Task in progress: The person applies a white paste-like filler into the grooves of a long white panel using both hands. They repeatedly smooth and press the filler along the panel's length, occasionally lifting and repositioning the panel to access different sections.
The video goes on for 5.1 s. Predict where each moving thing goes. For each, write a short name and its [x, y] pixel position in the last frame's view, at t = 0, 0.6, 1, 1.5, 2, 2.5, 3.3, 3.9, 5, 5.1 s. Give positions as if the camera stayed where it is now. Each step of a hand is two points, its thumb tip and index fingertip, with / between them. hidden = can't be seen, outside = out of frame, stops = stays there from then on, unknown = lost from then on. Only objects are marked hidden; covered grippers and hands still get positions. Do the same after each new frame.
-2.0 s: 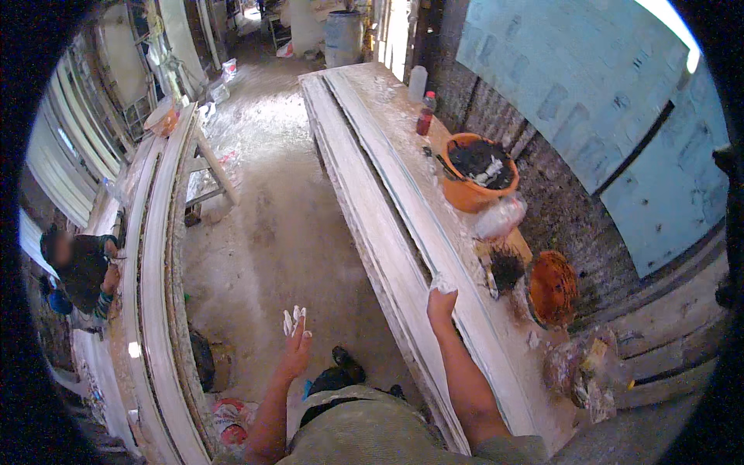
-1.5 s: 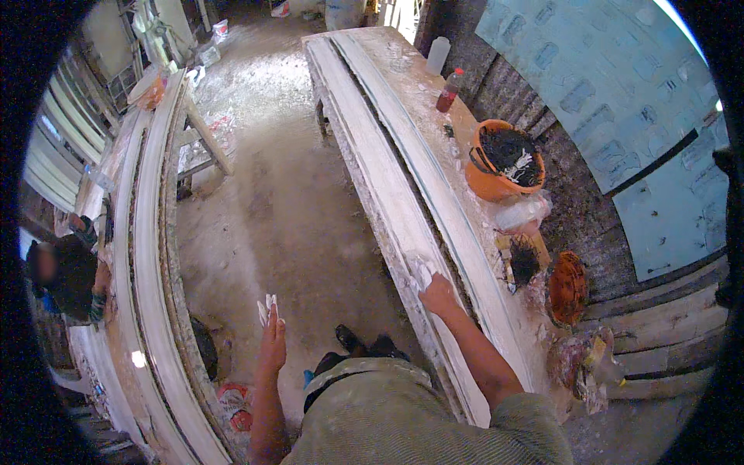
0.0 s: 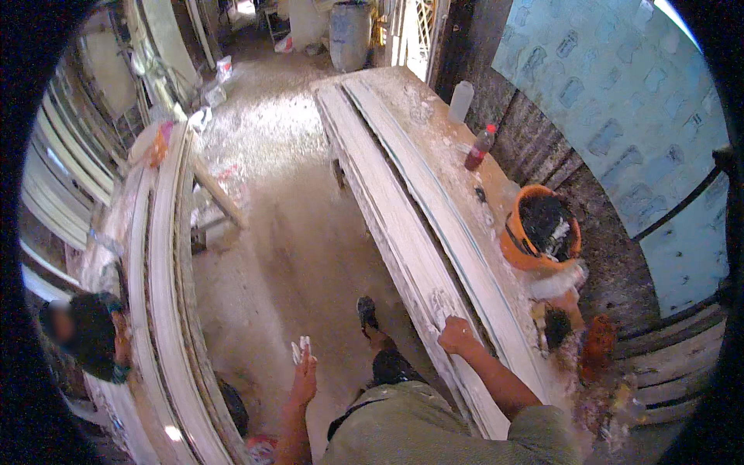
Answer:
left hand: [314, 360]/[306, 343] [279, 216]/[273, 209] [268, 184]/[265, 185] [262, 133]/[262, 133] [268, 125]/[270, 127] [307, 92]/[310, 93] [317, 97]/[323, 99] [321, 94]/[326, 96] [322, 83]/[327, 86] [321, 83]/[326, 85]
right hand: [447, 343]/[452, 341] [377, 218]/[378, 215] [345, 168]/[350, 170] [327, 128]/[330, 128] [332, 151]/[350, 159] [330, 144]/[338, 147] [323, 118]/[338, 120] [327, 113]/[337, 122] [347, 111]/[349, 116] [347, 109]/[350, 114]

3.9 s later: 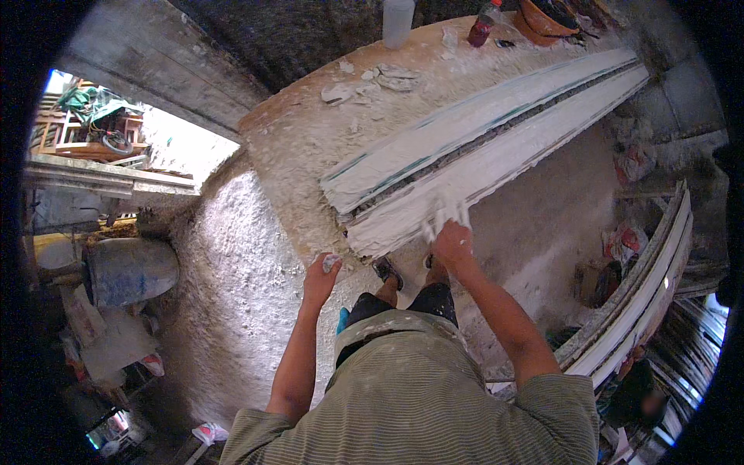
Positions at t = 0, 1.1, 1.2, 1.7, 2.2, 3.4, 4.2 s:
left hand: [340, 261]/[331, 255] [325, 264]/[319, 256] [326, 266]/[320, 257] [340, 265]/[334, 255] [326, 255]/[319, 244] [459, 213]/[465, 198] [536, 158]/[539, 146]
right hand: [422, 226]/[439, 205] [391, 199]/[394, 196] [390, 199]/[393, 194] [415, 220]/[422, 213] [350, 264]/[362, 257] [545, 203]/[547, 196] [582, 210]/[584, 196]

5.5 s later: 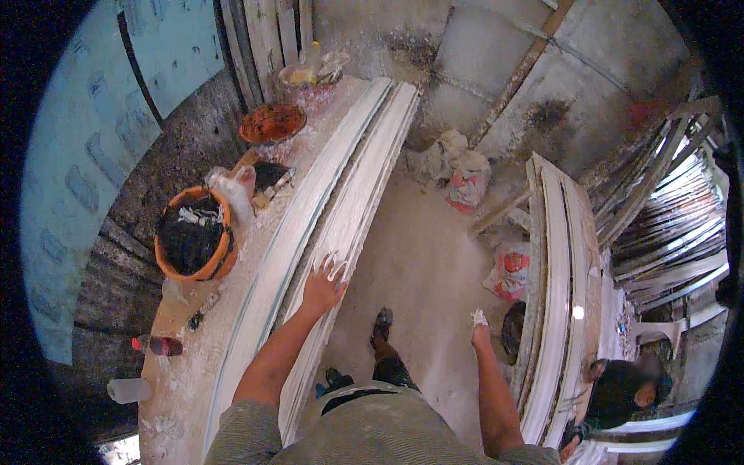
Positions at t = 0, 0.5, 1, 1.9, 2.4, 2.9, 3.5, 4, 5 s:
plaster-coated fiber strands: hidden hidden hidden hidden [403, 97] [394, 92] [387, 76] [406, 77] hidden
left hand: [347, 284]/[343, 265] [360, 246]/[354, 231] [374, 225]/[368, 214] [411, 128]/[404, 123] [417, 110]/[411, 105] [405, 97]/[398, 93] [391, 92]/[387, 89] [388, 92]/[387, 89] [393, 65]/[387, 61]
right hand: [476, 318]/[474, 312] [399, 226]/[395, 218] [358, 200]/[366, 200] [402, 101]/[407, 102] [403, 97]/[406, 99] [399, 92]/[403, 93] [398, 78]/[398, 79] [412, 76]/[414, 76] [451, 115]/[454, 113]

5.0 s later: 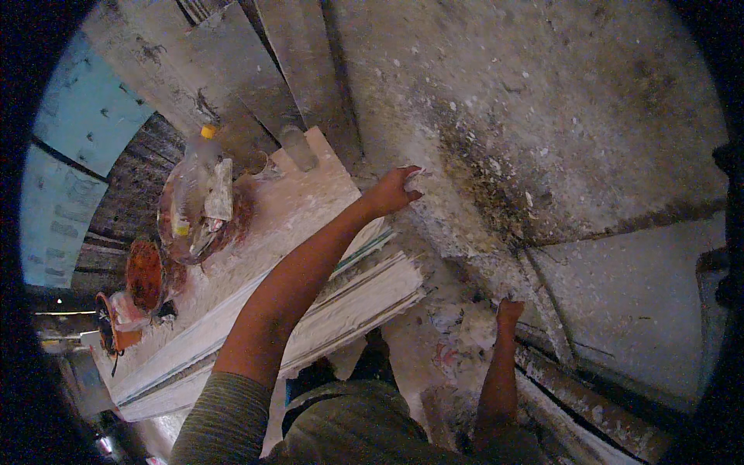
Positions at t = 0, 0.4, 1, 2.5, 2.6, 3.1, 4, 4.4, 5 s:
left hand: [420, 195]/[421, 172] [336, 222]/[326, 210] [286, 278]/[289, 268] [287, 315]/[296, 297] [315, 300]/[324, 281] [323, 290]/[324, 268] [222, 372]/[213, 358] [209, 393]/[202, 381] [206, 390]/[197, 375]
right hand: [506, 299]/[517, 296] [398, 256]/[399, 239] [337, 283]/[346, 275] [341, 279]/[348, 275] [368, 259]/[374, 257] [350, 283]/[359, 280] [380, 227]/[388, 228] [272, 307]/[286, 296] [240, 329]/[254, 313]

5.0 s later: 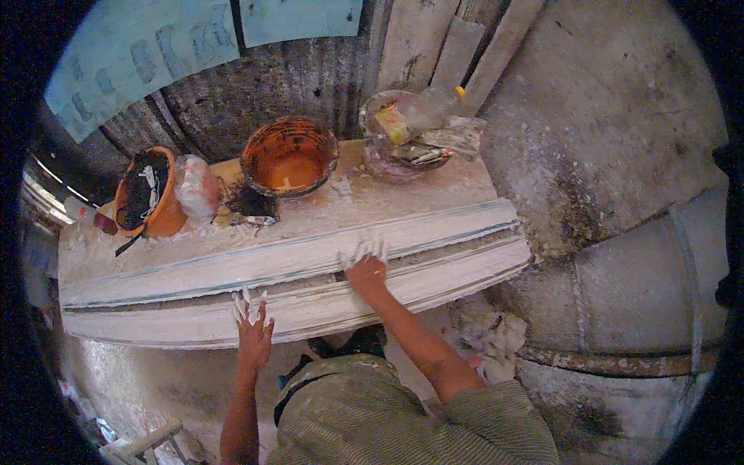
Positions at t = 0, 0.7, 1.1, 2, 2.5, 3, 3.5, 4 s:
left hand: [272, 323]/[262, 301] [315, 289]/[324, 275] [390, 265]/[400, 253] [279, 309]/[264, 291] [243, 316]/[233, 301] [267, 331]/[255, 319] [296, 354]/[278, 338] [289, 393]/[270, 386]
right hand: [345, 265]/[363, 255] [493, 235]/[495, 236] [469, 276]/[473, 275] [476, 262]/[479, 265] [405, 290]/[410, 290] [507, 253]/[509, 255] [399, 306]/[393, 289] [335, 312]/[332, 302]

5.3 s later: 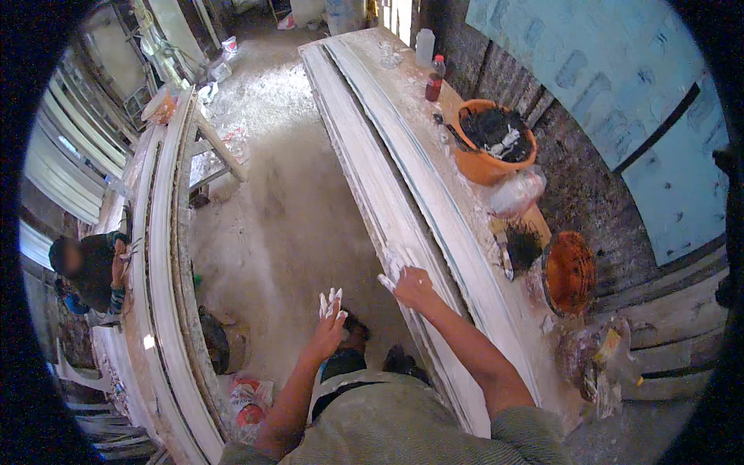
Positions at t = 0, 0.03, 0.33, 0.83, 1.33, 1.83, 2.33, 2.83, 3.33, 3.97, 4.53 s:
left hand: [345, 312]/[339, 292] [342, 311]/[336, 291] [315, 284]/[311, 270] [282, 246]/[282, 237] unknown
right hand: [398, 287]/[404, 284] [394, 279]/[400, 276] [399, 268]/[406, 267] [424, 300]/[433, 297] [397, 169]/[406, 173] [372, 132]/[380, 135] [408, 192]/[418, 195] [391, 139]/[399, 140] [359, 114]/[363, 116] [340, 114]/[344, 116] [338, 121]/[342, 121]

